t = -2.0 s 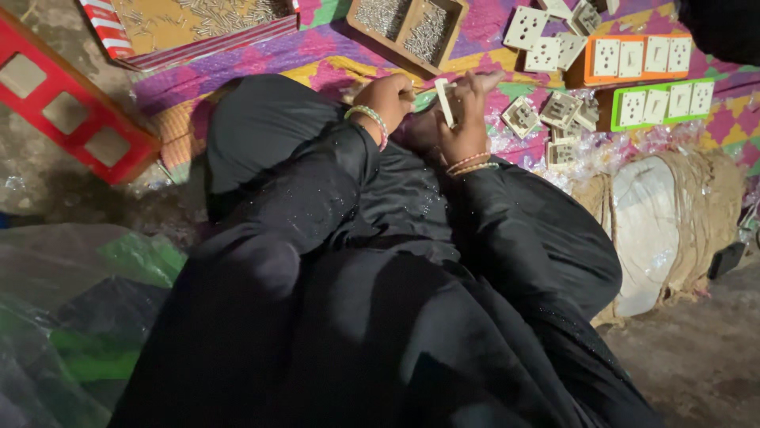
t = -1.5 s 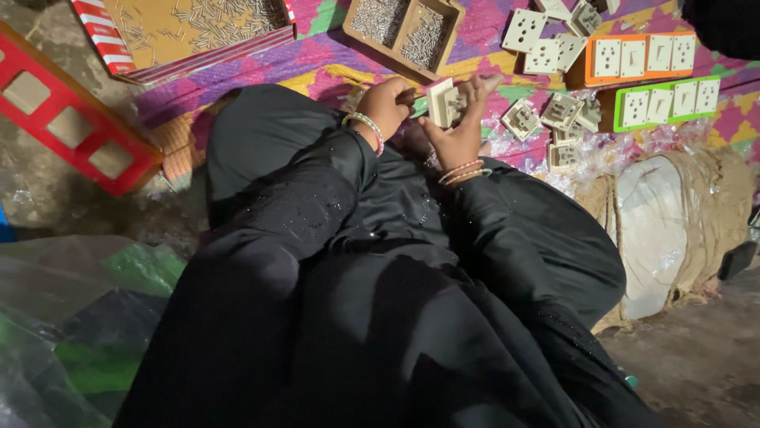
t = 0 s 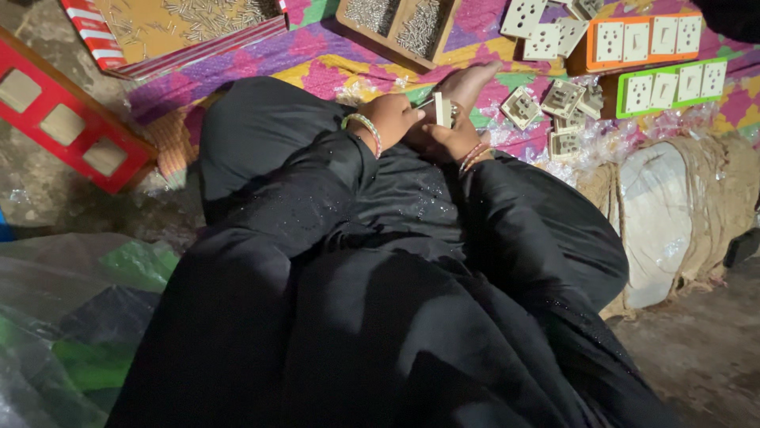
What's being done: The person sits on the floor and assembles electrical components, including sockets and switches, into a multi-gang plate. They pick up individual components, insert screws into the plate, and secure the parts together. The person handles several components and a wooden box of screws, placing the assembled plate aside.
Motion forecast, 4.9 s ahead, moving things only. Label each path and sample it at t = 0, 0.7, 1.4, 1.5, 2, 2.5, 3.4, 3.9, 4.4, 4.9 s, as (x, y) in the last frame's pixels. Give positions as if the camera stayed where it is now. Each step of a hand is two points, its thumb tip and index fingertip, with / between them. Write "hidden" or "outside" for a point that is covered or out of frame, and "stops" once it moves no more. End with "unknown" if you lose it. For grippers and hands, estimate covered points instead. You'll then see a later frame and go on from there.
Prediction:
white five-pin socket: (443, 111) (429, 96) (424, 95) (423, 96) (424, 89) (437, 86) (470, 108) (471, 110) (473, 125) (487, 123)
wooden-handled screwdriver: (420, 107) hidden hidden hidden hidden (403, 92) (426, 104) (430, 114) (440, 128) (429, 124)
left hand: (420, 114)/(403, 118) (398, 101)/(405, 90) (380, 88)/(380, 87) (387, 77)/(392, 72) (386, 118)/(380, 100) (392, 97)/(394, 88) (413, 117)/(405, 112) (428, 127)/(419, 119) (442, 135)/(424, 138) (430, 133)/(414, 130)
right hand: (428, 126)/(436, 105) (408, 118)/(443, 71) (408, 116)/(439, 71) (409, 116)/(438, 71) (409, 111)/(437, 64) (421, 112)/(453, 67) (460, 113)/(476, 104) (473, 122)/(477, 115) (492, 114)/(475, 116) (517, 114)/(475, 112)

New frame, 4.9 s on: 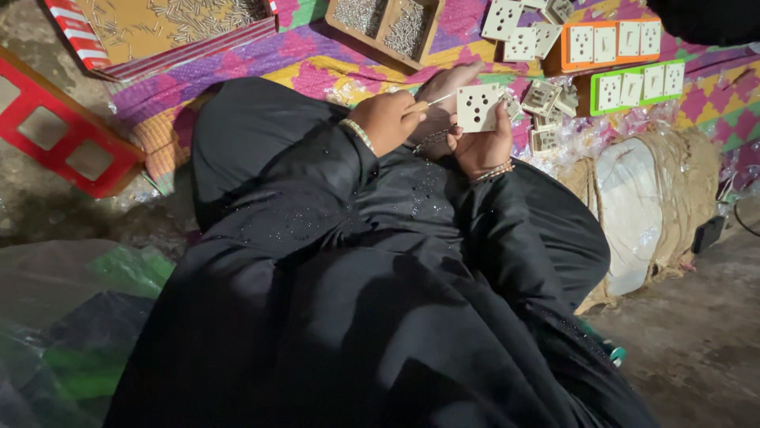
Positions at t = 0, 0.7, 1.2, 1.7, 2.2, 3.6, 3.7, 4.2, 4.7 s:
white five-pin socket: (479, 108) (466, 111) (450, 111) (434, 98) (416, 108) (454, 113) (456, 113) (456, 119) (464, 117)
wooden-handled screwdriver: (424, 106) (421, 106) (415, 108) (403, 87) hidden (417, 94) (419, 98) (418, 107) (410, 113)
left hand: (424, 115)/(408, 113) (421, 114)/(405, 112) (417, 112)/(401, 118) (400, 91)/(401, 81) (385, 96)/(395, 95) (412, 98)/(404, 92) (417, 101)/(401, 102) (420, 111)/(400, 113) (417, 119)/(389, 130)
right hand: (507, 99)/(467, 97) (493, 104)/(457, 104) (465, 107)/(451, 105) (416, 118)/(443, 80) (407, 125)/(435, 83) (441, 124)/(446, 105) (448, 127)/(444, 110) (442, 135)/(445, 117) (455, 129)/(464, 111)

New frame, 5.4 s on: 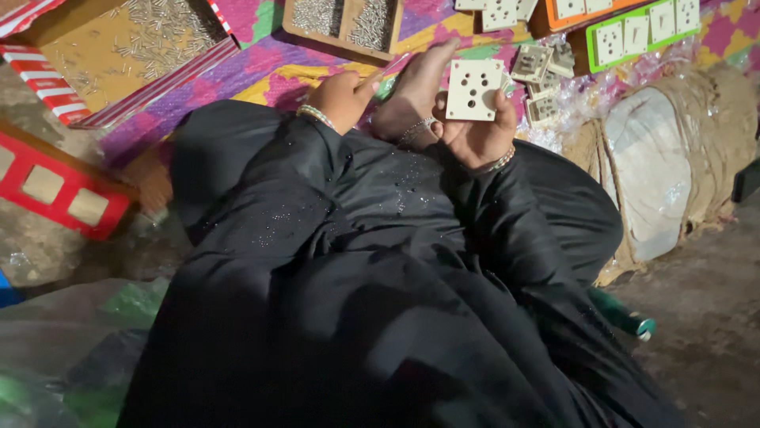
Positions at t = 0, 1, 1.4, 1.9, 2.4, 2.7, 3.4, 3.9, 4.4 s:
white five-pin socket: (474, 90) (416, 118) (401, 128) (406, 121) (430, 116) (430, 115) (427, 111) (422, 110) (416, 102)
wooden-handled screwdriver: (372, 80) (386, 98) (380, 86) (379, 89) (384, 98) (386, 112) (391, 111) (392, 111) (395, 100)
left hand: (377, 83)/(357, 92) (397, 118)/(391, 113) (391, 108)/(386, 100) (390, 105)/(386, 98) (382, 112)/(374, 108) (385, 122)/(376, 119) (390, 122)/(379, 121) (397, 115)/(384, 129) (398, 113)/(385, 112)
right hand: (505, 93)/(459, 76) (435, 115)/(418, 98) (410, 137)/(412, 115) (416, 128)/(423, 107) (434, 120)/(447, 103) (435, 119)/(450, 103) (431, 116)/(447, 97) (428, 118)/(442, 98) (425, 113)/(442, 95)

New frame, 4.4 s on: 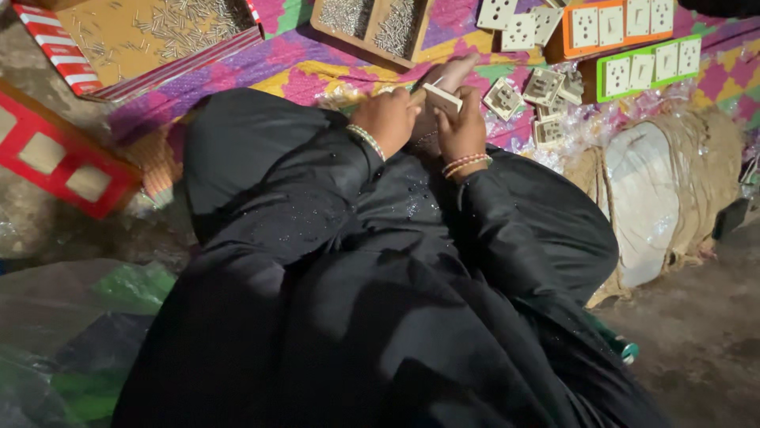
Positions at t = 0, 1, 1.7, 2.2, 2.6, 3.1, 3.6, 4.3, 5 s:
white five-pin socket: (442, 101) (489, 56) (476, 29) stops
wooden-handled screwdriver: (417, 96) (405, 131) (396, 111) (393, 111) (389, 89) (366, 94) (343, 101) stops
orange plate with switches and sockets: (619, 23) (619, 23) (577, 1) (579, 7) (582, 14) (589, 30) (483, 160) (487, 164) (590, 176)
long wooden switchboard base box: (555, 40) (555, 40) (535, 34) (519, 39) (502, 44) (471, 53) (393, 122) (450, 159) hidden
left hand: (417, 110)/(403, 108) (395, 140)/(379, 138) (382, 123)/(380, 124) (379, 122)/(375, 123) (379, 100)/(366, 103) (384, 81)/(366, 69) (407, 127)/(393, 97) (377, 123)/(383, 108) (431, 160)/(444, 94)
right hand: (441, 113)/(461, 97) (491, 57)/(500, 48) (544, 51)/(560, 28) unknown

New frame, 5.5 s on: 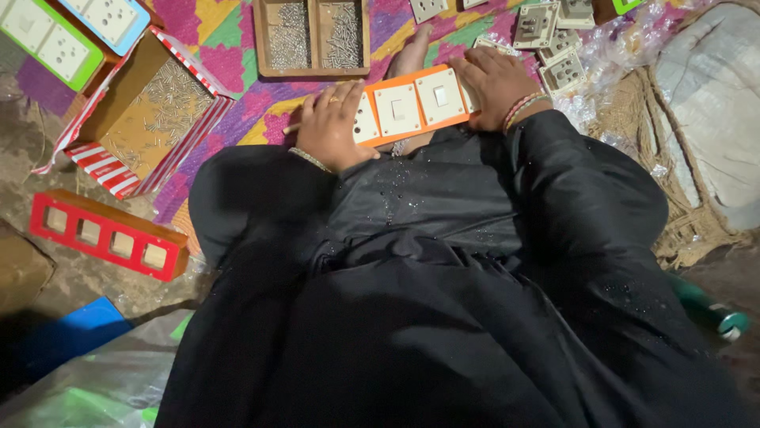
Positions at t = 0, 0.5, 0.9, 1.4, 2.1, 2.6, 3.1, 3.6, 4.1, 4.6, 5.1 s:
orange plate with switches and sockets: (418, 103) (417, 102) (427, 97) (456, 222) (462, 256) (487, 241) (489, 223) (477, 216) (475, 252) (478, 300) (462, 296)
long wooden switchboard base box: hidden hidden hidden (400, 127) (400, 127) (408, 113) (519, 78) (540, 89) stops
two-compartment wooden screw tray: (312, 36) (312, 36) (312, 36) (312, 36) (312, 36) (312, 36) (312, 36) (295, 62) (277, 48) (134, 171) (114, 225)
left hand: (377, 156)/(361, 79) (372, 153)/(362, 79) (378, 145)/(365, 74) (390, 237)/(401, 192) (407, 277)/(407, 218) (340, 124)/(327, 111) (450, 72)/(439, 64) (290, 80)/(282, 72) (282, 84)/(272, 75) (162, 219)/(142, 213) (159, 283)/(132, 279)
right hand: (467, 128)/(453, 57) (466, 125)/(450, 61) (478, 117)/(462, 53) (492, 261)/(504, 174) (436, 280)/(400, 237) (464, 277)/(435, 218) (464, 255)/(441, 194) (457, 250)/(432, 188) (451, 283)/(422, 220) (442, 327)/(401, 265) (424, 322)/(379, 262)

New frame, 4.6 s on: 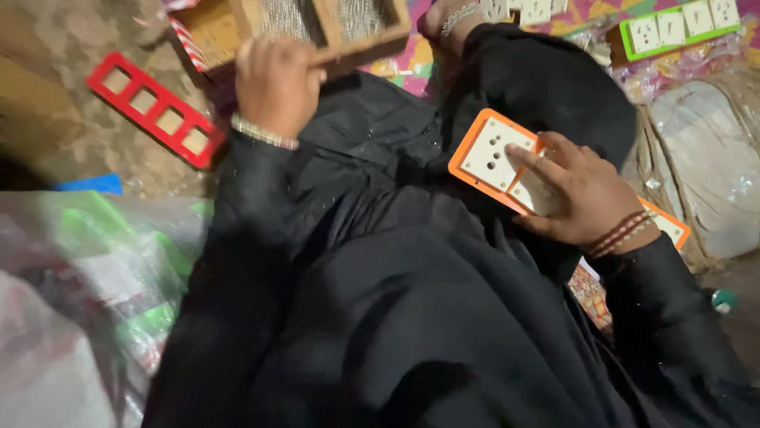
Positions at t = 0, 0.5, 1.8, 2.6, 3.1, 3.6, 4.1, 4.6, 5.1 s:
orange plate with switches and sockets: (568, 190) (551, 191) (531, 167) (502, 178) (515, 171) (531, 173) (532, 180) (518, 176) (502, 171)
two-compartment wooden screw tray: (323, 24) (330, 39) (405, 138) (393, 136) (396, 132) (394, 130) (429, 121) stops
left hand: (319, 74)/(312, 60) (319, 105)/(309, 88) (382, 182)/(386, 172) (374, 142)/(379, 141) (384, 143)/(383, 136) (377, 138)/(380, 118) (443, 209)/(477, 118) (440, 202)/(470, 125) (428, 204)/(449, 126)
right hand: (520, 223)/(510, 151) (504, 219)/(491, 147) (506, 204)/(501, 130) (471, 209)/(472, 151) (478, 202)/(497, 143) (489, 207)/(514, 130) (484, 204)/(478, 137) (486, 209)/(494, 134) (516, 209)/(531, 142)

